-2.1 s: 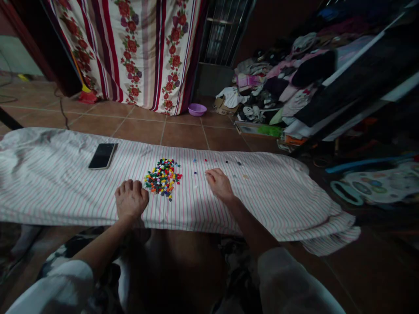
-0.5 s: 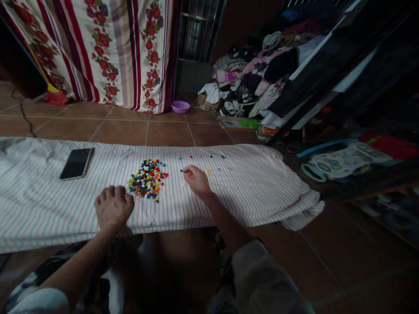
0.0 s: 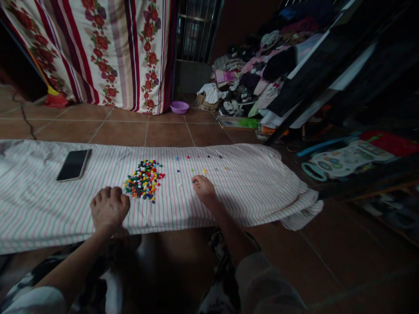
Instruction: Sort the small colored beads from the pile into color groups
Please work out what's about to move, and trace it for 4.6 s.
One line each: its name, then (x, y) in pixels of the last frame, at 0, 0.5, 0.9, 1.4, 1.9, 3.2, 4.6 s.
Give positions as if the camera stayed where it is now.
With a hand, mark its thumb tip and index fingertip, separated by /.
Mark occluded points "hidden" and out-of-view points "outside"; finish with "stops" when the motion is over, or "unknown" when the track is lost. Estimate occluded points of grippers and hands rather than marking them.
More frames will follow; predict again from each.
right hand: (196, 185)/(191, 182) (197, 186)/(192, 185) (196, 186)/(192, 182) (179, 178)/(174, 175) (154, 186)/(149, 187) (151, 182)/(148, 184) (154, 190)/(151, 188)

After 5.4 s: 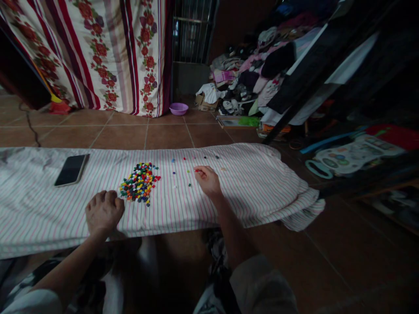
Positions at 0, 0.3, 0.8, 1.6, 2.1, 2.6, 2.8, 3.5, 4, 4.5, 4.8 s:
red bead: (196, 171) (198, 164) (186, 157) stops
right hand: (197, 173)/(193, 170) (199, 167)/(196, 164) (188, 158)/(184, 158) (186, 160)/(183, 159) (185, 159)/(181, 156) (155, 189)/(150, 190) (148, 200)/(143, 200) (144, 195)/(143, 197) (143, 194)/(141, 196) (147, 192)/(145, 193) (148, 194)/(145, 195)

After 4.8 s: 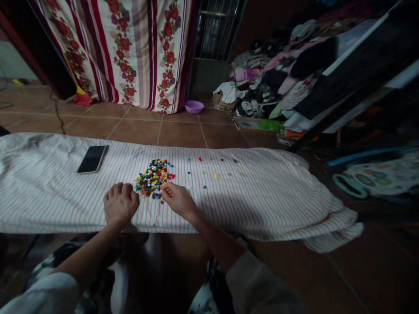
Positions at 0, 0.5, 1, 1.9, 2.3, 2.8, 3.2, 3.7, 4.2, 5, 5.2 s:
tan bead: (162, 186) (174, 191) (217, 170) (245, 175) stops
right hand: (163, 192)/(160, 192) (175, 196)/(171, 194) (216, 173)/(212, 170) (248, 179)/(242, 174) (249, 180)/(245, 172) (248, 178)/(245, 172) (229, 172)/(225, 167) (184, 179)/(178, 177) (165, 193)/(159, 194) stops

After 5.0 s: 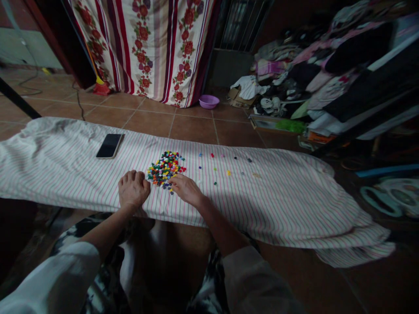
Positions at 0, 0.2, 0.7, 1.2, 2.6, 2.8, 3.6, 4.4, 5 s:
black bead: hidden hidden hidden hidden (168, 170) (172, 169) hidden (237, 157) hidden
right hand: (174, 185)/(168, 184) (174, 185)/(168, 184) (172, 186)/(168, 185) (174, 176)/(170, 177) (169, 173)/(165, 171) (172, 173)/(169, 171) unknown

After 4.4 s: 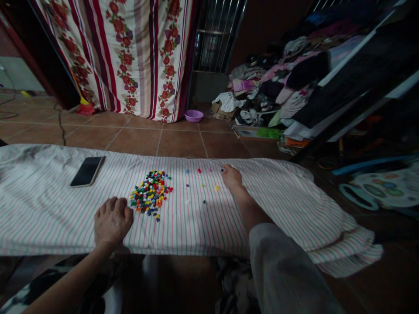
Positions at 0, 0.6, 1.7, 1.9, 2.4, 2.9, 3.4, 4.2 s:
pink bead: hidden hidden (146, 193) (145, 195) (170, 182) (212, 172) stops
right hand: (225, 173)/(223, 169) (222, 171)/(219, 168) (145, 196)/(145, 197) (145, 198)/(145, 198) (173, 189)/(169, 186) (214, 175)/(210, 172) (213, 172)/(211, 169) (212, 172)/(212, 168)

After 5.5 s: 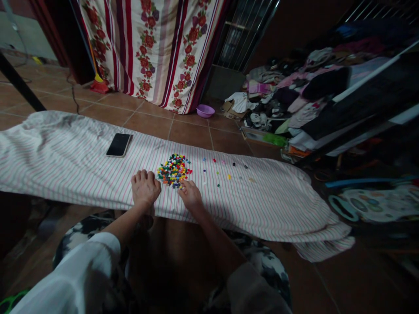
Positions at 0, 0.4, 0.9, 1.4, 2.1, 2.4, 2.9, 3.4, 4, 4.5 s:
right hand: (180, 190)/(178, 182) (178, 180)/(174, 175) (177, 185)/(172, 180) (182, 186)/(175, 182) (178, 186)/(173, 182) (178, 185)/(174, 184) (176, 185)/(172, 184) (177, 183)/(174, 183) (196, 175)/(194, 173) (224, 181)/(221, 176)

